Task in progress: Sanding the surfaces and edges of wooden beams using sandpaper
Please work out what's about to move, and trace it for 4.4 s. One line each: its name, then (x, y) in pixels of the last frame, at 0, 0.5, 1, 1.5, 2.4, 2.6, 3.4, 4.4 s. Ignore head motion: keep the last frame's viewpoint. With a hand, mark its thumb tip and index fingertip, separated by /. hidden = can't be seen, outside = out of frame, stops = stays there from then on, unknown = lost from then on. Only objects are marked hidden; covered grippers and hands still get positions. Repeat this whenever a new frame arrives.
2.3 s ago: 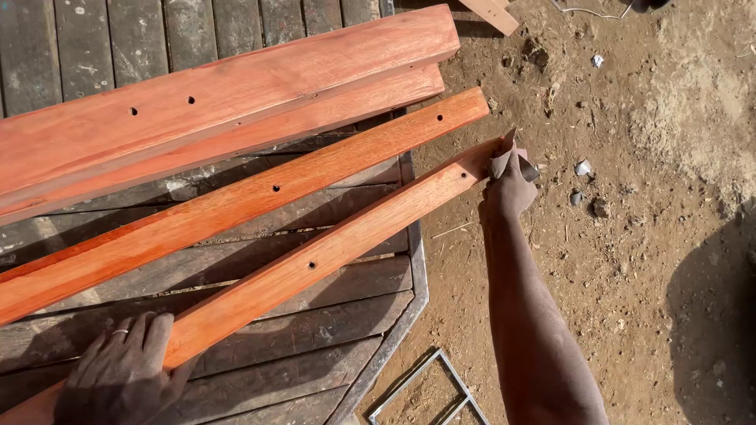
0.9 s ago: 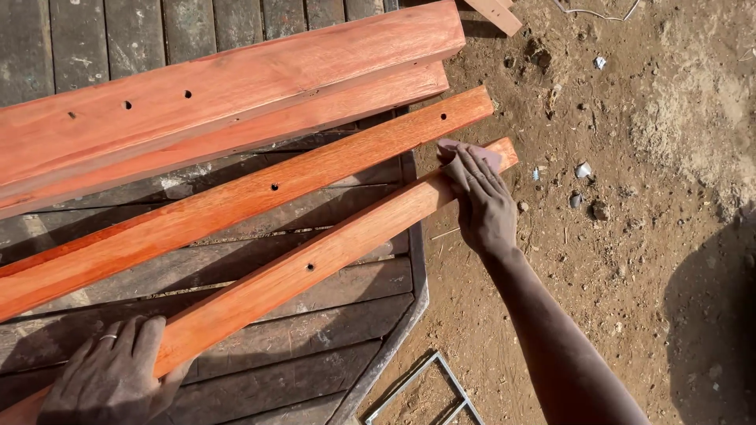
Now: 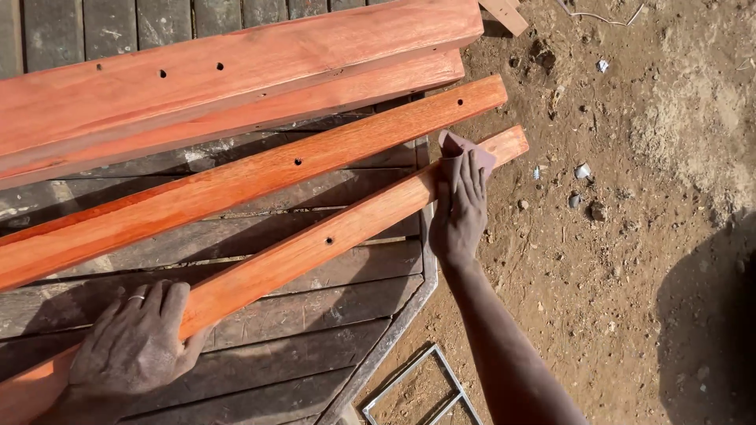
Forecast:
folded sandpaper sheet: (465, 155) (276, 251) (278, 258) (250, 280) (210, 315) outside (275, 308) outside
pale orange wooden beam: (165, 321) (116, 349) (4, 416) (51, 384) (34, 396) (29, 396) (35, 388) (54, 388)
left hand: (206, 334)/(177, 304) (206, 335)/(181, 304) (84, 401)/(55, 351) outside outside outside outside outside
right hand: (445, 184)/(459, 156) (265, 294)/(259, 256) (290, 281)/(290, 256) (244, 307)/(236, 279) (226, 328)/(216, 305) outside/(45, 409) (271, 295)/(275, 291) (148, 282)/(167, 265)

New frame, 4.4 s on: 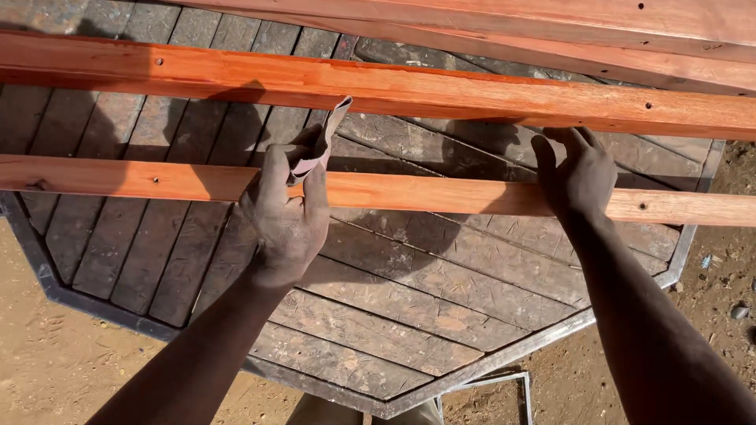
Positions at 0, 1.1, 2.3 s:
folded sandpaper sheet: (319, 144) (479, 208) (246, 178)
left hand: (312, 160)/(307, 145) (469, 227)/(479, 186) (245, 197)/(227, 167)
right hand: (532, 137)/(547, 131) (529, 146)/(540, 162) (537, 146)/(551, 168)

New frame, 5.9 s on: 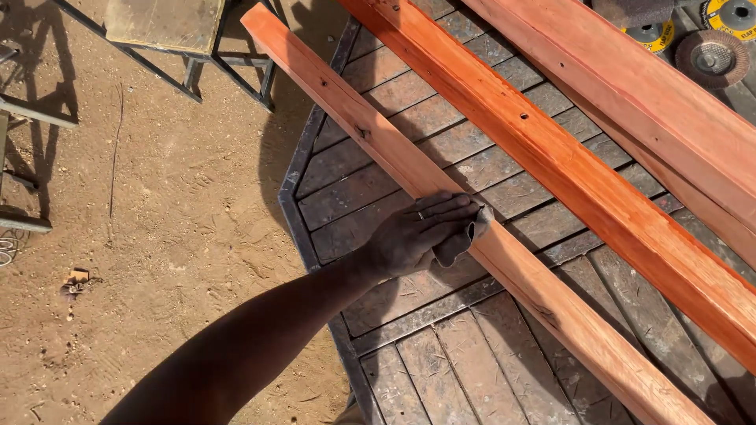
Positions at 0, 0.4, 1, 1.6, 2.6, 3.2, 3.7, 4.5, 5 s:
folded sandpaper sheet: (464, 231) (430, 214) (285, 55) (305, 90) (265, 22) (259, 27) (232, 31) (345, 130) (346, 112)
pale orange wooden beam: hidden hidden (531, 293) (460, 236) (465, 236) (458, 245) (540, 294) (559, 320) (559, 316)
left hand: (447, 233)/(453, 209) (424, 213)/(432, 192) (292, 78)/(298, 54) (292, 91)/(305, 70) (258, 41)/(266, 11) (259, 38)/(270, 32) (244, 60)/(248, 37) (324, 142)/(339, 121) (324, 121)/(334, 99)

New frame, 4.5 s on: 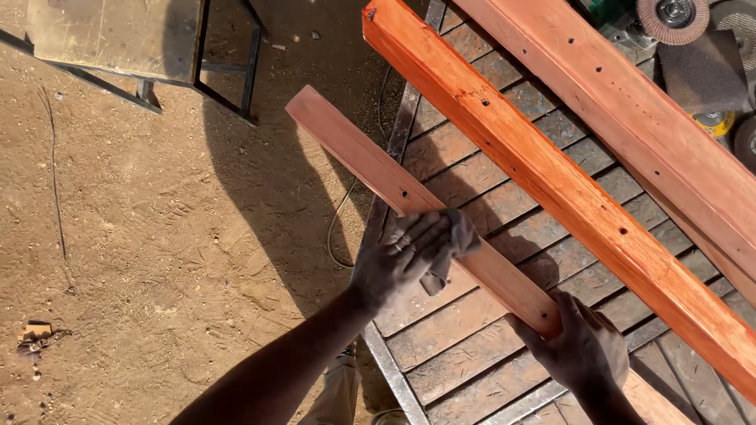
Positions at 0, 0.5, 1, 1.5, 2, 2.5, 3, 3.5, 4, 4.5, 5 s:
folded sandpaper sheet: (449, 244) (442, 216) (513, 297) (486, 337) (474, 405) (485, 359) (480, 302) (486, 270) (509, 272) (562, 305) (552, 328)
pale orange wooden beam: (656, 407) (660, 409) outside outside outside outside (669, 396) (673, 373) (663, 372) (670, 391) (632, 361)
left hand: (422, 256)/(441, 233) (411, 222)/(429, 203) (502, 303)/(511, 301) (498, 361)/(489, 335) (491, 376)/(475, 340) (448, 160)/(429, 155) (445, 168)/(428, 145) (452, 171)/(428, 148) (442, 178)/(427, 147) stops
right hand: (511, 317)/(550, 304) (513, 319)/(551, 310) (515, 319)/(553, 293) (580, 328)/(593, 313) (478, 413)/(483, 411) (516, 349)/(498, 336) (490, 298)/(491, 297) (501, 274)/(488, 277) (502, 253)/(489, 262) (554, 279)/(541, 288) (534, 311)/(529, 319)

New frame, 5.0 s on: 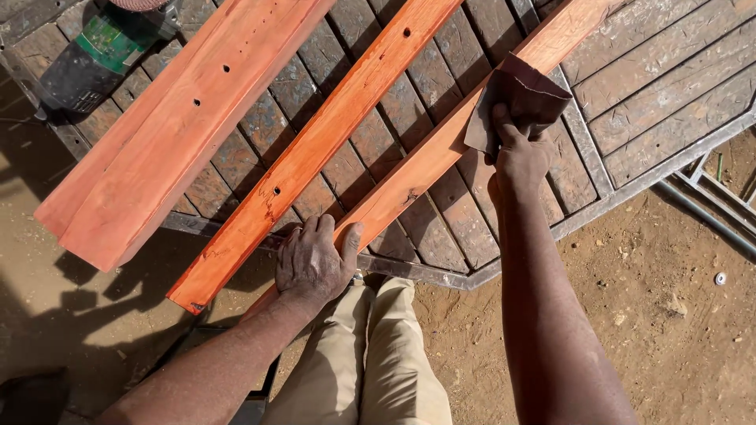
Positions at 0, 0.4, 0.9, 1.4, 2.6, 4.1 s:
folded sandpaper sheet: (515, 104) (506, 111) (546, 77) (563, 61) outside (395, 234)
pale orange wooden beam: (561, 33) (540, 55) (489, 97) (503, 85) outside outside
left hand: (366, 223)/(333, 230) (362, 224)/(332, 231) (361, 222)/(336, 231) (367, 227)/(333, 232) (359, 228)/(334, 231) (363, 243)/(336, 215)
right hand: (495, 119)/(503, 126) (471, 125)/(484, 131) (516, 92)/(532, 92) (535, 60)/(545, 81) outside/(597, 22) (384, 244)/(409, 269)

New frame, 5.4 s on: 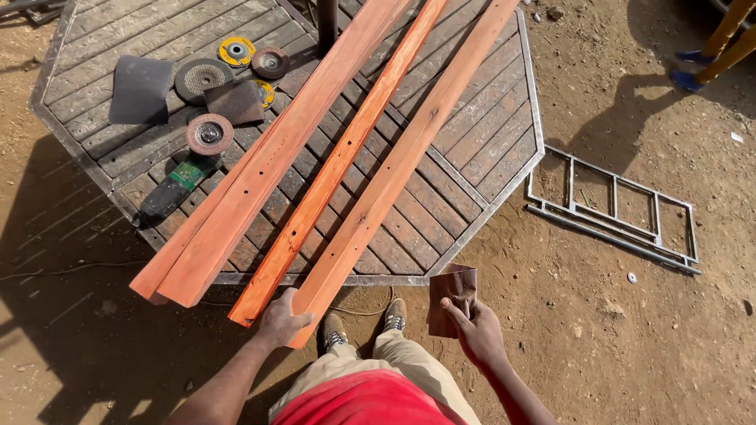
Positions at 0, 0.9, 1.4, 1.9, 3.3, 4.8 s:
folded sandpaper sheet: (452, 300) (432, 286) (419, 282) (405, 282) (379, 319) (326, 300)
pale orange wooden beam: (419, 132) (405, 145) (396, 153) (407, 148) (407, 159) (379, 197)
left hand: (313, 312)/(298, 294) (298, 323)/(289, 329) (289, 324)/(278, 342) (289, 335)/(285, 344) (376, 324)/(366, 322) (305, 326)/(301, 318)
right hand: (444, 299)/(445, 296) (429, 284)/(427, 283) (419, 276)/(417, 277) (408, 279)/(409, 279) (393, 303)/(391, 297) (313, 307)/(309, 296)

